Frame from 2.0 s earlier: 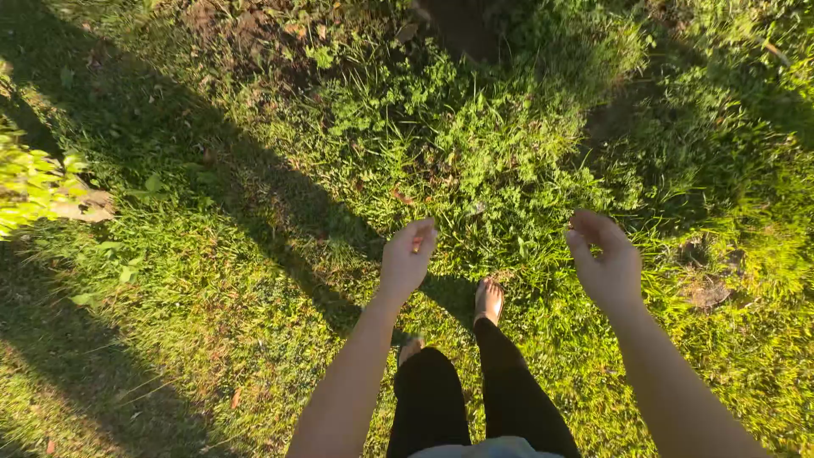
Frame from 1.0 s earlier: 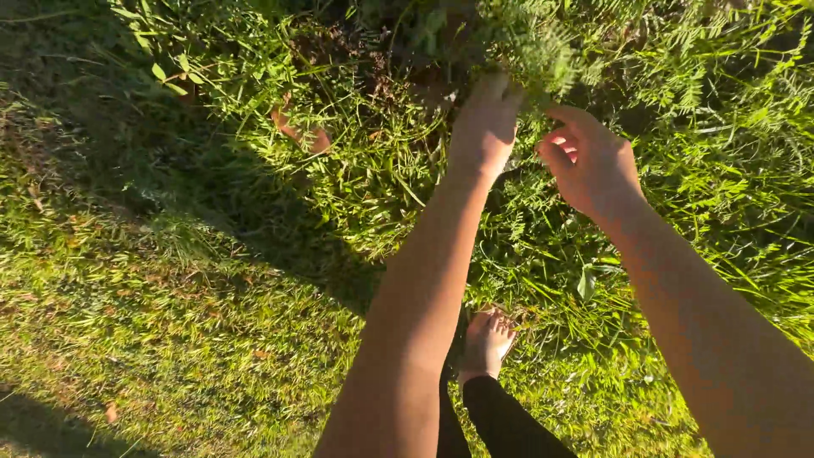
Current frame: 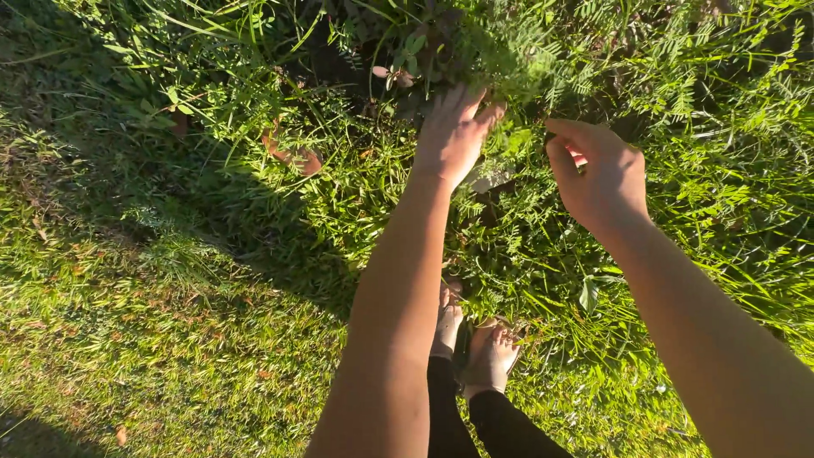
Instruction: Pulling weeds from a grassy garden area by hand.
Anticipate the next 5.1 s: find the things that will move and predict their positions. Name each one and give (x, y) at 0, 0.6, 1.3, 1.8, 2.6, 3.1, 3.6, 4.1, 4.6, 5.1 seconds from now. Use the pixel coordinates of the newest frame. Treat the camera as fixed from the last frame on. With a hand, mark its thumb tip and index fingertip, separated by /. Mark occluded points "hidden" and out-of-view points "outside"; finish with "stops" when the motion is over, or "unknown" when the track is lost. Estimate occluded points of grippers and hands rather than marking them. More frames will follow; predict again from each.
left hand: (485, 116)/(496, 85) (485, 122)/(492, 87) (432, 292)/(418, 282) unknown
right hand: (553, 143)/(553, 120) (560, 160)/(563, 135) (512, 369)/(506, 292) outside unknown

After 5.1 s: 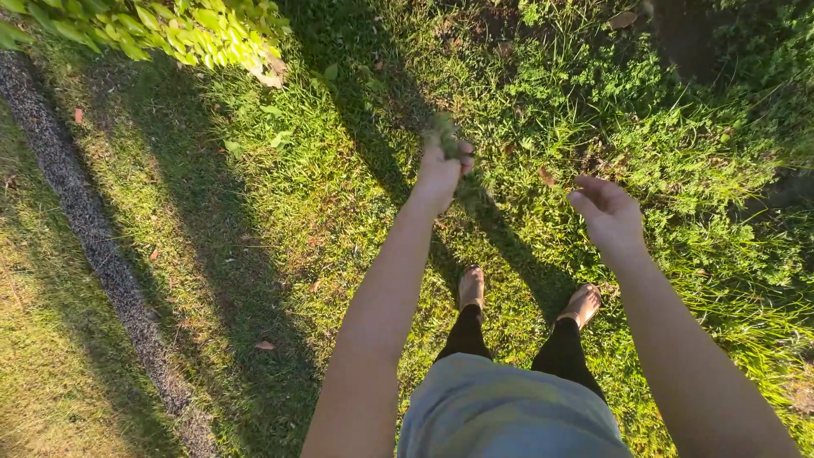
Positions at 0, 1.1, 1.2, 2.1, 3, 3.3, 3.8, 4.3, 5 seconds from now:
fern-like weed sprig: hidden hidden hidden hidden (630, 190) (624, 213) (693, 181) outside outside
dark clump of soil and roots: hidden hidden hidden hidden hidden (618, 199) (710, 193) outside outside
left hand: (463, 167)/(446, 123) (585, 207)/(576, 210) (613, 212)/(605, 211) (614, 197)/(620, 174) (631, 195)/(626, 194) (626, 220)/(620, 216) (683, 166)/(690, 186) outside outside
right hand: (572, 198)/(574, 183) (683, 268)/(690, 258) (713, 271)/(719, 257) (685, 219)/(694, 213) (691, 214)/(694, 208) (697, 214)/(699, 210) (722, 229)/(713, 220) outside outside

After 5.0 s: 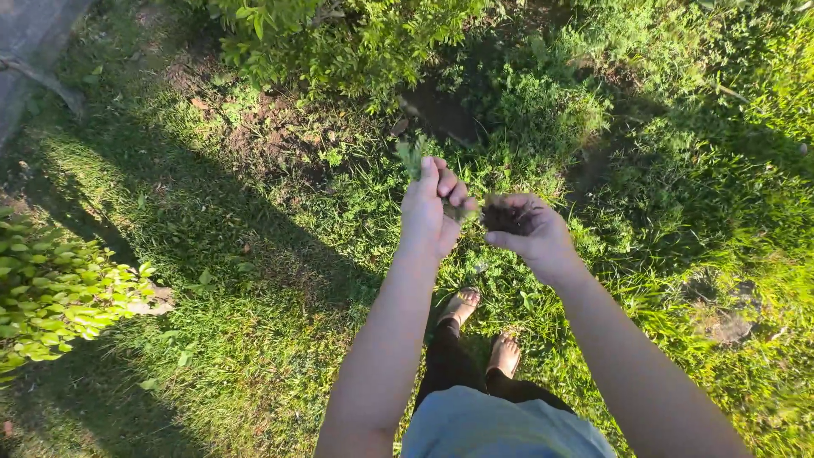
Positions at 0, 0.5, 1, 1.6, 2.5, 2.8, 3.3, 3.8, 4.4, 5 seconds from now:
fern-like weed sprig: (413, 158) (423, 146) (345, 181) hidden hidden hidden hidden hidden hidden hidden
dark clump of soil and roots: (506, 218) (499, 227) (513, 225) (498, 235) (488, 240) (481, 236) (484, 242) hidden hidden hidden
left hand: (424, 161)/(442, 171) (433, 154)/(453, 166) (354, 184)/(373, 186) (432, 283)/(433, 273) (489, 255)/(482, 234) (485, 269)/(488, 258) (474, 255)/(474, 245) (471, 248)/(473, 241) (473, 259)/(483, 242) (491, 250)/(491, 251)
right hand: (490, 235)/(499, 201) (479, 247)/(479, 217) (495, 238)/(496, 225) (491, 242)/(490, 233) (490, 245)/(489, 235) (482, 243)/(485, 235) (478, 245)/(487, 236) (480, 245)/(483, 241) (502, 274)/(504, 265) (500, 265)/(501, 258)

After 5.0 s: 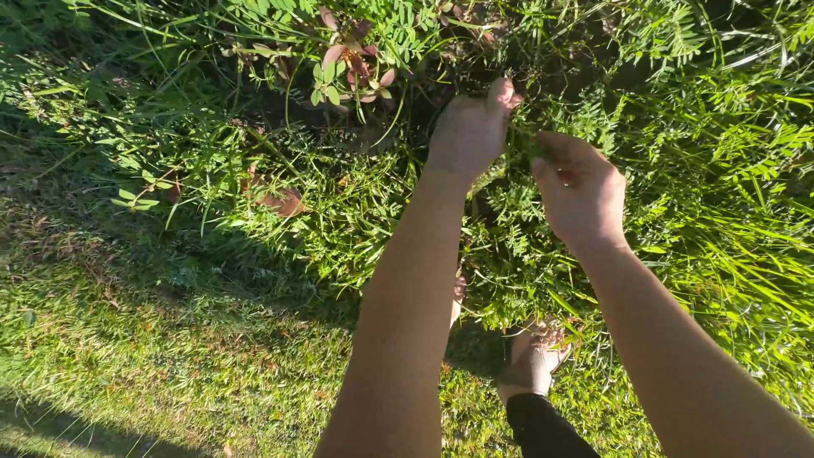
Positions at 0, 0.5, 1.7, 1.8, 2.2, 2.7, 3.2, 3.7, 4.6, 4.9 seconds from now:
small bunch of thin-stemmed weeds: hidden hidden (532, 115) (527, 128) (445, 155) (534, 126) (605, 107) (601, 112) (634, 160) (674, 236)
left hand: (507, 103)/(504, 100) (494, 170)/(494, 160) (501, 123)/(511, 110) (511, 129)/(520, 123) (461, 181)/(473, 167) (510, 139)/(522, 132) (579, 95)/(600, 94) (581, 108)/(595, 100) (612, 128)/(650, 148) (638, 190)/(717, 210)
right hand: (537, 167)/(541, 140) (535, 166)/(539, 144) (636, 178)/(638, 158) (647, 161)/(647, 140) (585, 130)/(589, 69) (606, 147)/(600, 129) (627, 178)/(642, 157) (632, 178)/(638, 163) (691, 206)/(673, 157) (717, 358)/(690, 276)

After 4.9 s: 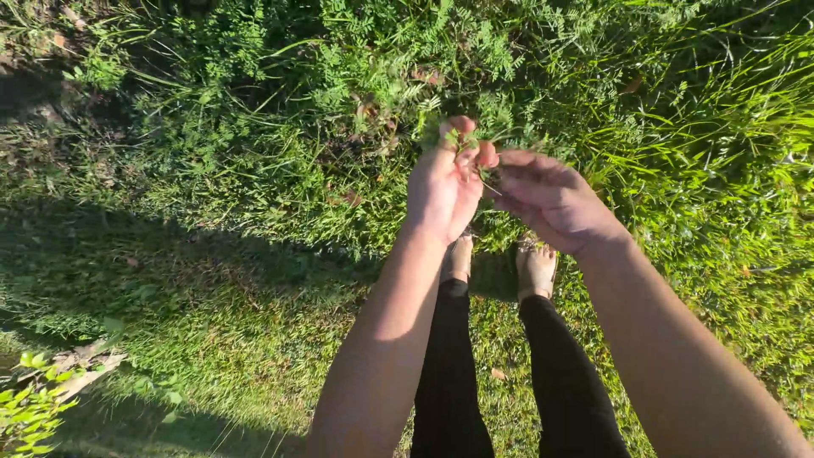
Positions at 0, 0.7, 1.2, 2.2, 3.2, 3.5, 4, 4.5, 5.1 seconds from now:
small bunch of thin-stemmed weeds: (463, 141) (447, 166) (450, 159) (301, 304) hidden hidden hidden hidden hidden
left hand: (447, 131)/(469, 130) (415, 154)/(454, 154) (414, 145)/(461, 147) (313, 317)/(307, 308) (287, 320)/(296, 313) (301, 303)/(322, 290) outside/(208, 441) outside unknown
right hand: (512, 183)/(499, 159) (504, 169)/(499, 176) (496, 179)/(492, 151) (389, 258)/(385, 226) (372, 269)/(371, 253) (412, 248)/(416, 226) (307, 375)/(304, 298) outside unknown

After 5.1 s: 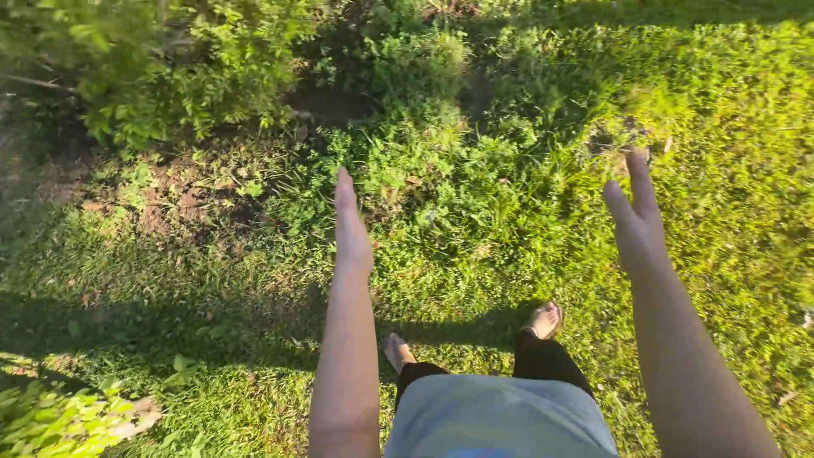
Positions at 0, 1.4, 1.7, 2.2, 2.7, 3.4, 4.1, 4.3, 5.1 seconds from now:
left hand: (350, 188)/(342, 172) outside outside outside outside outside outside outside (462, 14)/(447, 22)
right hand: (606, 194)/(629, 162) outside outside outside outside outside outside outside outside

